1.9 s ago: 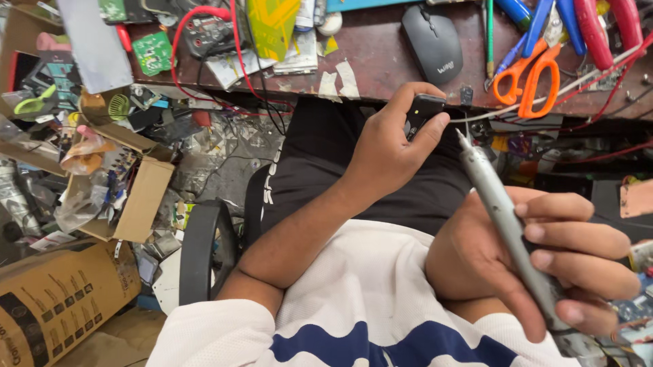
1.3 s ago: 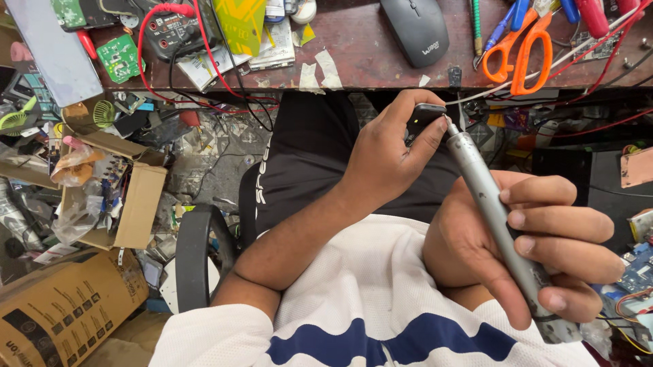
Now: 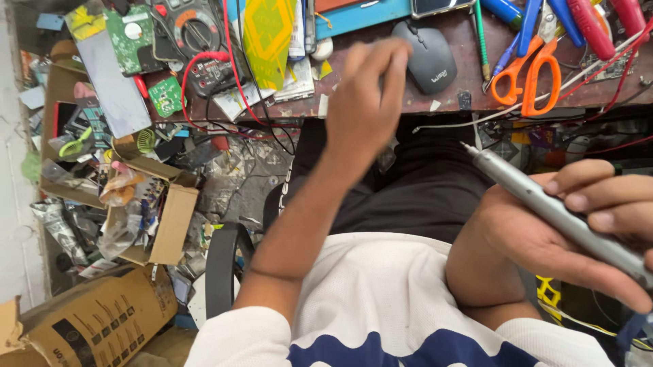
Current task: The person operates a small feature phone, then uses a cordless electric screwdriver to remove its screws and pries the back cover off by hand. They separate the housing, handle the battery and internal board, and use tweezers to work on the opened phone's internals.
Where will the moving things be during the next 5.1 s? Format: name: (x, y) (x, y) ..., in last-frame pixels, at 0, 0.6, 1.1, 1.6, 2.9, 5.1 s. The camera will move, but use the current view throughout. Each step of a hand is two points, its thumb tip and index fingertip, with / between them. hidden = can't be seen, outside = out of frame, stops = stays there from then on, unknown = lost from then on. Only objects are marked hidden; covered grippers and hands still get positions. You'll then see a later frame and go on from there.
small black feature phone: (389, 91) (346, 54) (371, 140) (357, 131) (333, 157) (440, 96)
silver electric screwdriver: (561, 216) (569, 132) (503, 50) outside stops
left hand: (395, 62)/(401, 53) (366, 43)/(356, 22) (358, 107)/(403, 91) (368, 124)/(368, 99) (288, 91)/(349, 117) (390, 18)/(376, 5)
right hand: (631, 309)/(603, 223) (645, 150)/(626, 87) outside (392, 119)/(393, 90) (359, 189)/(352, 190) (463, 114)/(487, 64)

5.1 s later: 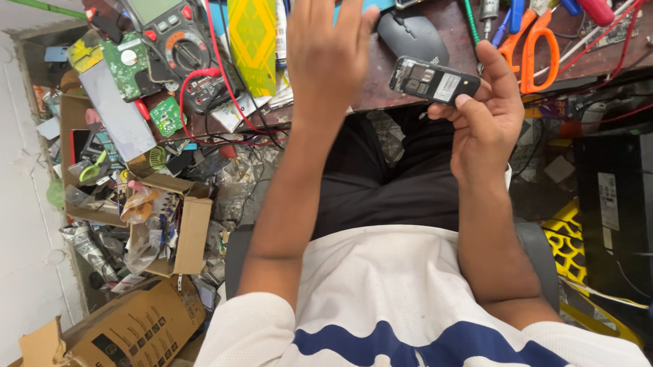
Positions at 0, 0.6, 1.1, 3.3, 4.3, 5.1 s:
small black feature phone: (436, 83) (419, 106) (414, 107) (329, 84) (402, 97) (381, 115)
left hand: (375, 11)/(360, 1) (393, 117)/(397, 89) (399, 111)/(398, 104) (316, 113)/(326, 92) (386, 116)/(392, 104) (383, 137)/(378, 119)
right hand: (461, 99)/(482, 45) (450, 108)/(458, 68) (442, 113)/(452, 75) unknown

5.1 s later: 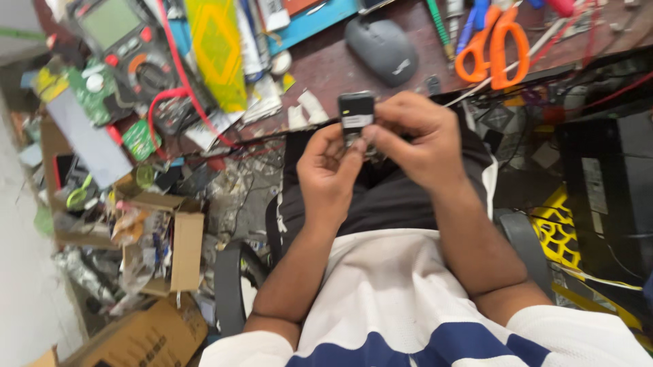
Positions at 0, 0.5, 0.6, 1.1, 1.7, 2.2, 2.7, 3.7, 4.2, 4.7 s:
small black feature phone: (357, 120) (390, 123) (392, 119) (377, 133) (337, 147) (322, 152) (307, 129) (314, 135) (330, 128) (322, 132)
thin metal pry blade: (284, 25) (284, 25) (284, 25) (284, 25) (284, 25) (284, 25) (284, 25) (284, 25) (309, 16) (306, 73)
left hand: (362, 142)/(355, 124) (389, 152)/(373, 134) (387, 150)/(372, 133) (352, 187)/(339, 171) (332, 172)/(333, 116) (318, 162)/(329, 125) (289, 136)/(310, 107) (320, 135)/(313, 114) (345, 128)/(334, 107) (316, 140)/(334, 110)
right hand: (371, 131)/(372, 114) (390, 122)/(379, 99) (395, 128)/(382, 101) (368, 162)/(370, 114) (335, 177)/(344, 134) (326, 177)/(334, 133) (318, 147)/(321, 112) (348, 73)/(352, 70) (344, 16)/(340, 14) (354, 20)/(360, 29)

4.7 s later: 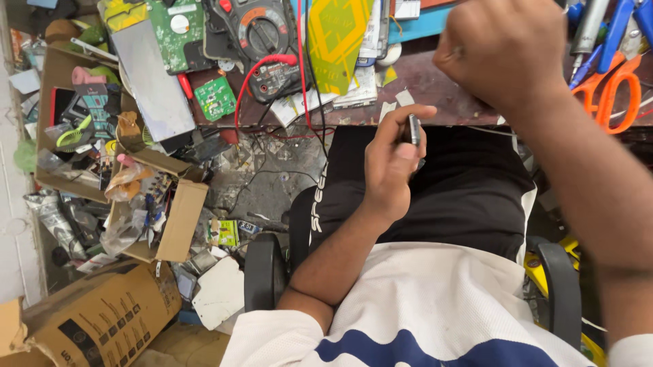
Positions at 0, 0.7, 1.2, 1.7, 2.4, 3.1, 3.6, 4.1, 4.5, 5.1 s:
small black feature phone: (413, 135) (438, 163) (451, 183) (458, 184) (437, 185) (451, 217) (452, 214) (438, 182) (397, 163) (392, 156)
phone front housing with keypad: hidden (435, 163) (447, 184) (455, 185) hidden hidden hidden hidden hidden (389, 157)
thin metal pry blade: (480, 75) (497, 203) (559, 234) (540, 227) (518, 214) (505, 237) (503, 235) (499, 207) (497, 188) (456, 205)
left hand: (409, 142)/(428, 114) (406, 131)/(444, 148) (419, 170)/(455, 176) (441, 172)/(455, 167) (429, 188)/(423, 159) (447, 215)/(449, 173) (454, 200)/(447, 172) (433, 173)/(430, 148) (385, 140)/(414, 134) (343, 120)/(382, 130)
right hand: (469, 28)/(474, 39) (464, 175)/(478, 164) (466, 214)/(485, 202) (468, 214)/(481, 200) (452, 200)/(461, 201) (457, 222)/(471, 214) (455, 212)/(464, 204) (448, 183)/(451, 184) (454, 178)/(469, 167) (425, 191)/(434, 181)

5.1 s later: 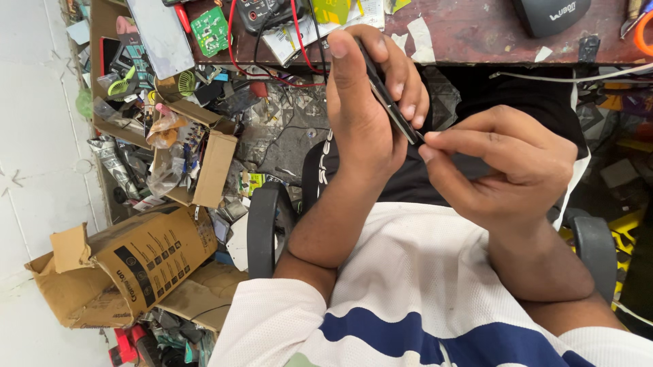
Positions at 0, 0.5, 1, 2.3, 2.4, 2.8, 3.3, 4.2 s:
small black feature phone: (389, 96) (405, 109) (400, 99) (371, 77) (377, 72) (358, 101) (353, 105) (361, 99)
phone front housing with keypad: (386, 98) (402, 111) hidden hidden hidden (356, 104) (352, 108) (360, 102)
thin metal pry blade: (421, 141) (421, 136) hidden (412, 117) (430, 108) (425, 120) (411, 133) (419, 131)
left hand: (330, 49)/(382, 66) (358, 53)/(402, 71) (373, 63)/(387, 74) (308, 33)/(367, 11) (310, 31)/(370, 3) (281, 48)/(342, 86) (269, 50)/(335, 95) (282, 51)/(346, 87)
right hand: (428, 141)/(437, 128) (427, 136)/(438, 123) (426, 130)/(429, 124) (417, 118)/(430, 115) (431, 109)/(446, 106) (428, 122)/(446, 116) (413, 128)/(428, 134) (419, 125)/(433, 133)

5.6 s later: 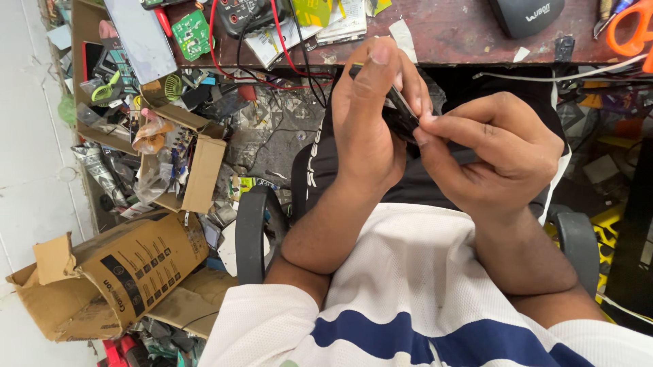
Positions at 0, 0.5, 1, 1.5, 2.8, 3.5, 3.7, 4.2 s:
small black feature phone: (393, 105) (372, 101) (401, 111) (396, 101) (398, 33) (379, 42) (365, 44) (397, 55)
phone front housing with keypad: (393, 114) (395, 116) (397, 118) (392, 104) hidden (427, 34) (437, 33) (455, 24)
thin metal pry blade: hidden hidden hidden (449, 70) outside hidden hidden hidden
left hand: (374, 54)/(393, 93) (394, 72)/(394, 101) (406, 55)/(402, 101) (362, 37)/(385, 43) (417, 33)/outside (375, 34)/outside (334, 33)/outside (356, 31)/outside
right hand: (422, 124)/(433, 114) (416, 121)/(424, 116) (417, 141)/(423, 126) (450, 80)/(463, 62) (420, 53)/(397, 37) (442, 41)/outside (463, 36)/outside (455, 46)/outside

